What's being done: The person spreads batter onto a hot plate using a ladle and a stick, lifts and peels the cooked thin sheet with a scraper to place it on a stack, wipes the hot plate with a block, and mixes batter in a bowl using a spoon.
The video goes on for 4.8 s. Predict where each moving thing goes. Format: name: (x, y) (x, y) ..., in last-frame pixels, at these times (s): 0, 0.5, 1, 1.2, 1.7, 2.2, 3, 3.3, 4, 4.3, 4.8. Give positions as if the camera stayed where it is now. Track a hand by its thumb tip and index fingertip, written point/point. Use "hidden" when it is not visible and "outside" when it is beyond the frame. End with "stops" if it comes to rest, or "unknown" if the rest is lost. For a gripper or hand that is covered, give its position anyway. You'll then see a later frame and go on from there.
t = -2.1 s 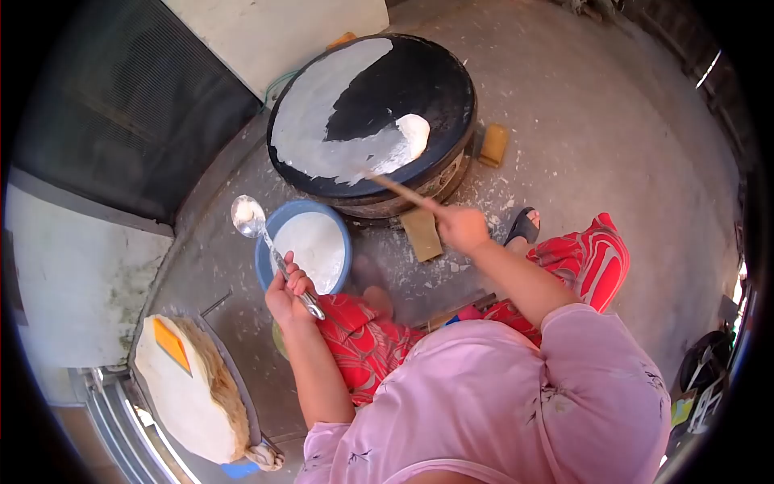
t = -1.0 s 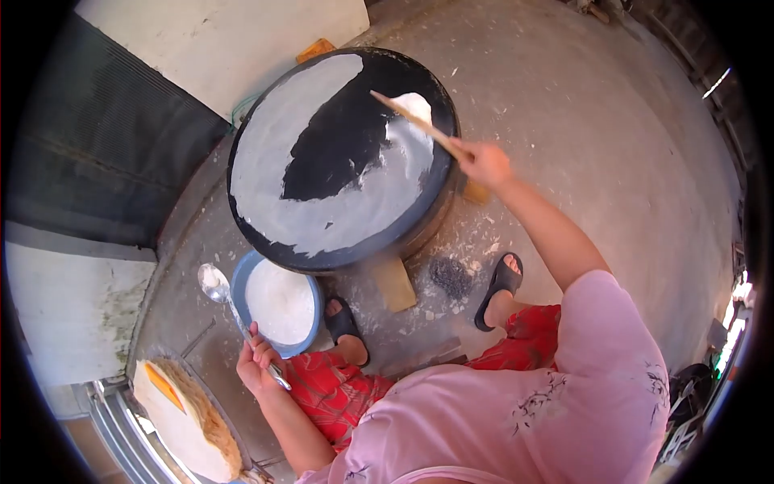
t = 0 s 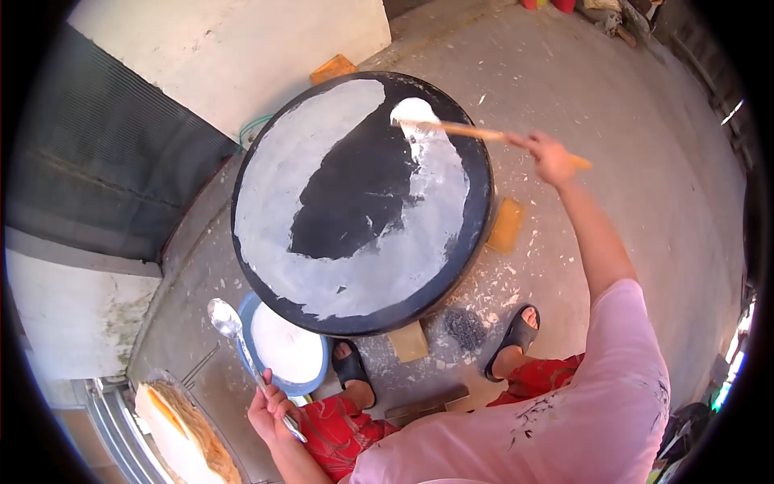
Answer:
wooden spreading stick: (484, 133) (441, 137) (398, 161) (452, 155) (368, 197) (351, 227) (342, 275) (351, 300) (379, 282) (440, 215) (464, 213)
metal ladle: (250, 362) (252, 365) (247, 380) (246, 385) (247, 389) (245, 391) (249, 395) (244, 396) (246, 393) stops
left hand: (259, 387)/(266, 372) (259, 389)/(268, 373) (256, 402)/(265, 387) (253, 405)/(262, 391) (254, 407)/(262, 394) (251, 408)/(259, 395) (255, 408)/(262, 397) (251, 410)/(259, 398) (253, 407)/(261, 395) stops
right hand: (524, 156)/(499, 139) (463, 151)/(453, 145) (426, 175)/(418, 167) (471, 177)/(466, 168) (396, 210)/(390, 201) (385, 244)/(377, 236) (382, 300)/(365, 283) (393, 317)/(372, 296) (418, 317)/(404, 294) (477, 273)/(472, 246) (506, 229)/(495, 221)

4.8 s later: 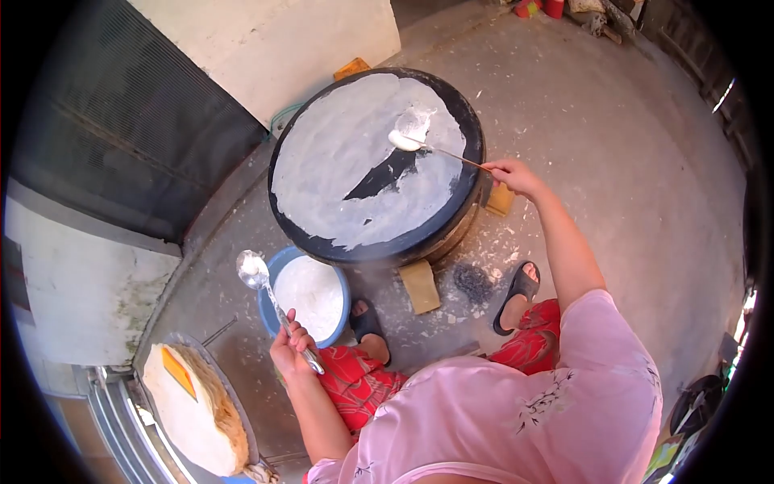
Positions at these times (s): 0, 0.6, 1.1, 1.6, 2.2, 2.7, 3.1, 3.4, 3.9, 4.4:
wooden spreading stick: (462, 159) (446, 187) (425, 219) (419, 229) (398, 240) (404, 205) (417, 236) (424, 254) (450, 222) (457, 218)
metal ladle: (277, 307) (284, 305) (290, 306) (303, 306) (338, 249) (284, 258) (249, 319) (294, 323) (301, 315) (284, 322)
left hand: (281, 324)/(291, 310) (288, 322)/(300, 309) (291, 322)/(303, 311) (300, 327)/(315, 317) (343, 268)/(356, 273) (282, 286)/(294, 265) (247, 336)/(259, 327) (281, 333)/(290, 328) (284, 346)/(291, 343) (239, 300)/(242, 285)
right hand: (494, 168)/(486, 166) (467, 202)/(461, 194) (448, 231)/(442, 221) (437, 247)/(434, 237) (416, 261)/(413, 250) (413, 232)/(411, 222) (431, 258)/(433, 242) (434, 284)/(426, 256) (468, 253)/(465, 235) (475, 256)/(471, 240)

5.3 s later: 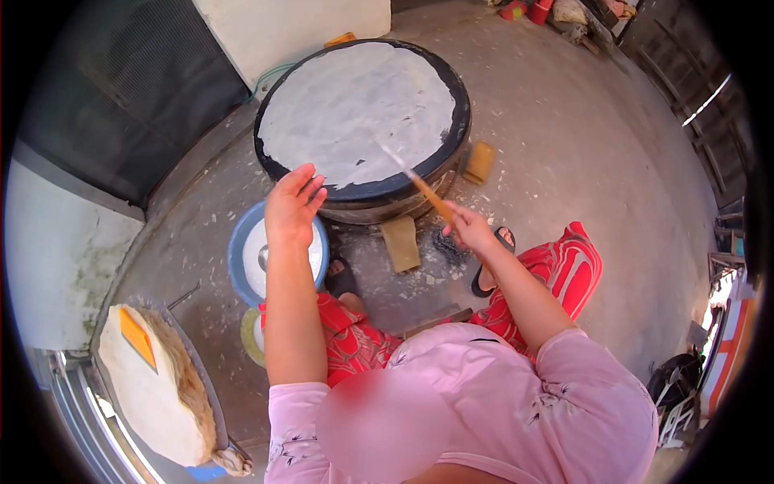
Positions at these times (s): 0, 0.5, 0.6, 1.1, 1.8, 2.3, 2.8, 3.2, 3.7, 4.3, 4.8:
wooden spreading stick: (427, 191) (454, 168) (442, 173) (437, 176) (456, 133) (463, 128) (442, 117) (462, 122) (455, 132) (450, 141) (460, 126)
left hand: (300, 170)/(308, 167) (304, 172)/(310, 168) (306, 171)/(314, 168) (308, 175)/(316, 172) (309, 172)/(320, 168) (312, 171)/(323, 167) (314, 171)/(324, 167) (312, 170)/(323, 167) (315, 173)/(320, 169) (316, 180)/(322, 174) (192, 216)/(202, 194)
right hand: (453, 215)/(445, 202) (467, 211)/(463, 193) (461, 214)/(458, 197) (440, 208)/(445, 167) (475, 157)/(471, 145) (484, 154)/(476, 144) (461, 138)/(453, 131) (481, 146)/(473, 138) (478, 157)/(467, 149) (468, 168)/(461, 157) (475, 165)/(472, 141)

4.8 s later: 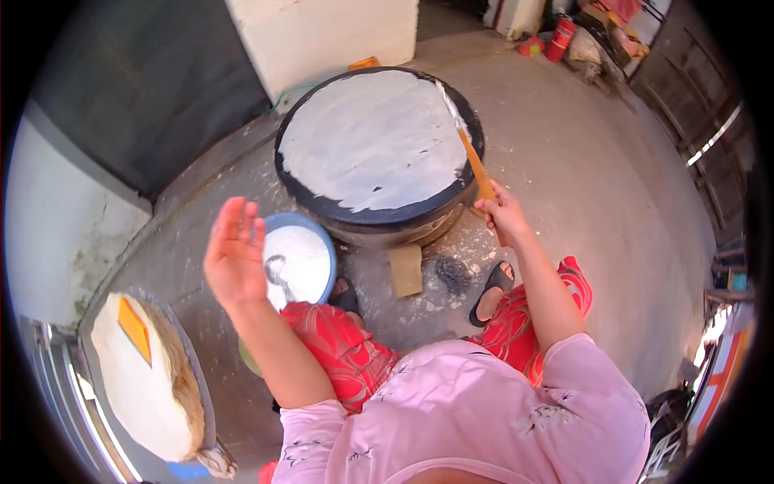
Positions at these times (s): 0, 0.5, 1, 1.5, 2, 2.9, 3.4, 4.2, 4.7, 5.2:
wooden spreading stick: (475, 165) (311, 258) (279, 320) (280, 313) (283, 313) (296, 306) (306, 257) (310, 266) stops
yellow scraper: (134, 328) (134, 328) (134, 328) (134, 328) (134, 328) (134, 328) (134, 328) (130, 320) (154, 259) (431, 184)
left hand: (220, 223)/(231, 203) (292, 362)/(275, 362) (300, 376)/(305, 376) (299, 371)/(303, 370) (283, 381)/(284, 383) (292, 375)/(298, 373) (249, 351)/(237, 345) (142, 336)/(143, 342) (150, 307)/(149, 304) (296, 296)/(286, 269)
right hand: (486, 203)/(485, 179) (348, 260)/(328, 244) (281, 309)/(278, 312) (284, 302)/(277, 312) (296, 297)/(283, 302) (321, 283)/(314, 286) (342, 279)/(331, 264) (393, 294)/(388, 289) (349, 272)/(348, 253) (444, 181)/(452, 156)

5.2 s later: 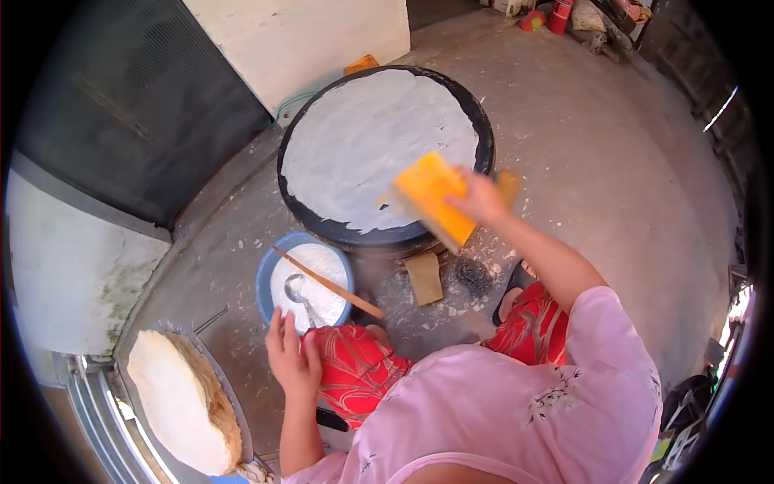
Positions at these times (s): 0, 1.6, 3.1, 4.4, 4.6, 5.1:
yellow scraper: (435, 200) (268, 175) (406, 261) (355, 200) (349, 228) (343, 193)
thin white pancake sheet: (380, 148) (380, 148) (380, 148) (376, 132) (375, 126) (376, 119)
left hand: (306, 337)/(292, 315) (311, 390)/(300, 374) (314, 338)/(303, 320) (344, 173)/(340, 171) (339, 156)/(337, 153) (343, 120)/(340, 117)
right hand: (449, 196)/(456, 167) (272, 152)/(254, 158) (431, 274)/(427, 255) (371, 202)/(371, 201) (363, 230)/(362, 229) (354, 195)/(353, 194)

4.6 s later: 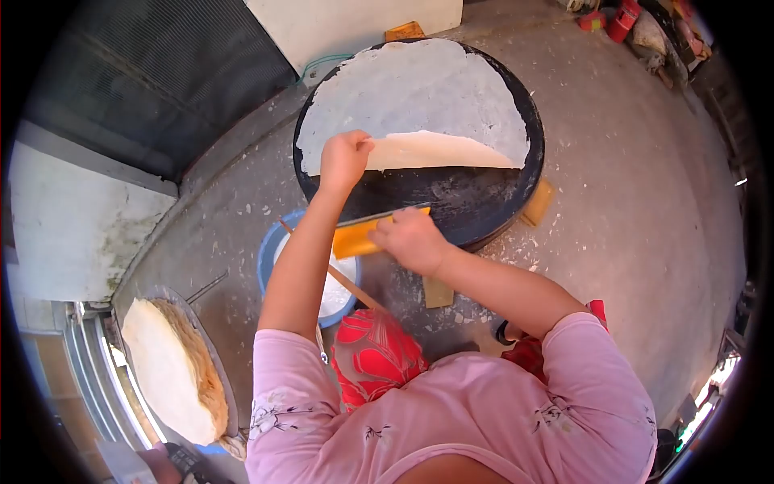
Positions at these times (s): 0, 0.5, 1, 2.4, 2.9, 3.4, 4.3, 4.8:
yellow scraper: (369, 235) (367, 189) (432, 239) (485, 325) (489, 325) (492, 322) (510, 312) (509, 313)
thin white pancake sheet: (414, 106) (416, 100) (407, 116) (374, 101) (410, 148) (406, 148) (413, 143) (408, 150)
left hand: (369, 144)/(367, 139) (380, 104)/(376, 99) (365, 188)/(374, 174) (483, 131)/(488, 121) (356, 233)/(357, 226) (398, 205)/(372, 168) (442, 161)/(431, 133) (412, 191)/(419, 179)
right hand: (386, 243)/(384, 241) (380, 197)/(379, 194) (474, 247)/(461, 233) (523, 336)/(515, 312) (527, 338)/(521, 318) (529, 334)/(527, 314) (543, 328)/(541, 307) (544, 327)/(539, 304)

